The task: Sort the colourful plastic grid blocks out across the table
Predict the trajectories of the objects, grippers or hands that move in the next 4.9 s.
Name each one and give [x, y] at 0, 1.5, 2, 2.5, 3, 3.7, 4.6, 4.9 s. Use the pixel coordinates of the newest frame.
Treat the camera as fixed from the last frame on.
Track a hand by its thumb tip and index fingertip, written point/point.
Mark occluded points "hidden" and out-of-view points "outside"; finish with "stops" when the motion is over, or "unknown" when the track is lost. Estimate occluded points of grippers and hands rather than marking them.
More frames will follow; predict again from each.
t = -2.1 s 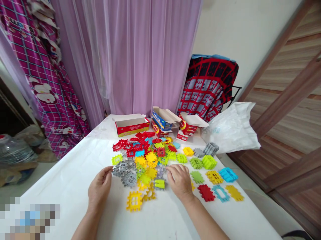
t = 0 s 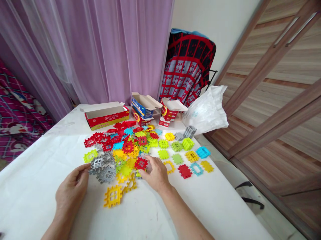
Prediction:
red grid block: [141, 163] [154, 161] stops
red grid block: [142, 141] [142, 141] [142, 141] [142, 141] [142, 141] [142, 141] [141, 144] [130, 166]
right hand: [142, 169]/[144, 157] [150, 164]/[158, 158] [150, 167]/[158, 163] [185, 146]/[182, 147] [158, 163]/[156, 164] [153, 155]/[151, 154] [143, 150]/[138, 140] [140, 166]/[124, 162]

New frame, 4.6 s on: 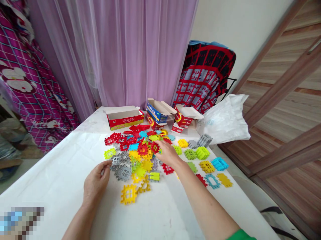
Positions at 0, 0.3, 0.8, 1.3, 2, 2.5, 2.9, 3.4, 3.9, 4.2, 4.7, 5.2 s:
red grid block: [155, 147] [144, 167] [145, 167] [145, 167] [168, 165] [167, 167] [168, 167] [168, 167] [168, 167] [168, 167] [168, 167] [166, 169]
right hand: [157, 153]/[152, 143] [153, 169]/[139, 163] [146, 176]/[143, 162] [145, 175]/[142, 164] [169, 174]/[167, 163] [169, 175]/[164, 164] [170, 174]/[164, 163] [172, 173]/[165, 164] [171, 173]/[165, 164] [171, 173]/[165, 164] [170, 174]/[165, 164] [148, 157]/[144, 148]

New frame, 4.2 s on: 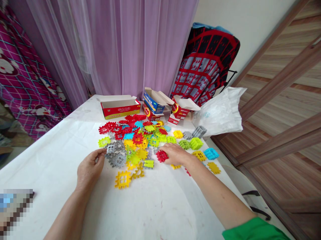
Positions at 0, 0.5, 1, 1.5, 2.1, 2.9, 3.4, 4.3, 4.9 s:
red grid block: [138, 139] [138, 139] [138, 139] [136, 144] [136, 152] [135, 153] [162, 150] [162, 156] [162, 156]
right hand: [164, 162]/[159, 153] [164, 162]/[159, 153] [142, 146]/[140, 138] [140, 148]/[131, 142] [137, 154]/[144, 151] [136, 158]/[138, 151] [165, 156]/[158, 146] [166, 161]/[160, 153] [166, 162]/[159, 153]

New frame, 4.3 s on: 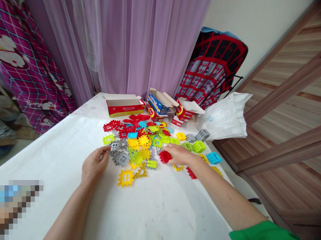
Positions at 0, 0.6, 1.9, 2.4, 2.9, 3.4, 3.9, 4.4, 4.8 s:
left hand: [107, 151]/[110, 148] [106, 151]/[110, 148] [106, 151]/[109, 148] [104, 151]/[107, 148] [102, 162]/[105, 157] [106, 179]/[110, 173] [107, 182]/[111, 176] [107, 158]/[108, 156] [107, 159]/[107, 160]
right hand: [168, 162]/[162, 153] [169, 163]/[162, 154] [169, 162]/[161, 152] [171, 173]/[166, 173] [162, 180]/[157, 179] [165, 188]/[160, 187] [166, 189]/[160, 188] [159, 173]/[157, 164] [154, 170]/[152, 166]

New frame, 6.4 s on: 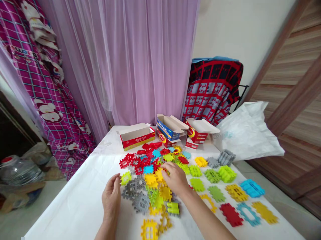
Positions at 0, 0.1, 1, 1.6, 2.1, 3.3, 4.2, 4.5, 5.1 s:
red grid block: hidden [152, 162] [156, 168] [162, 194] [163, 193] [189, 191] stops
right hand: [164, 170]/[160, 168] [153, 165]/[150, 162] [155, 164]/[152, 164] [170, 192]/[164, 186] [165, 201]/[161, 186] [200, 197]/[182, 179] [198, 197]/[181, 182] [198, 198]/[180, 183] [190, 199]/[177, 188]

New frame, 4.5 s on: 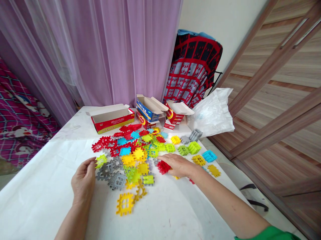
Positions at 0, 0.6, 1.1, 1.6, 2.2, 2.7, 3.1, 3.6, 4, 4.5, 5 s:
yellow window grid block: [125, 203] [125, 203] [126, 203] [121, 203] [166, 184] [171, 188] [171, 189] [181, 172] [177, 171] [176, 171] [178, 170]
left hand: [94, 161]/[95, 158] [94, 161]/[95, 158] [92, 166]/[95, 161] [97, 193]/[100, 185] [100, 199]/[103, 191] [101, 184]/[104, 177] [102, 187]/[103, 178] stops
right hand: [170, 170]/[156, 160] [163, 172]/[153, 164] [128, 217]/[127, 202] [123, 217]/[125, 208] [177, 184]/[171, 187] [177, 195]/[171, 185] [175, 198]/[168, 186] [186, 182]/[178, 169] [182, 177]/[174, 168] [180, 178]/[173, 168] [183, 177]/[175, 167]

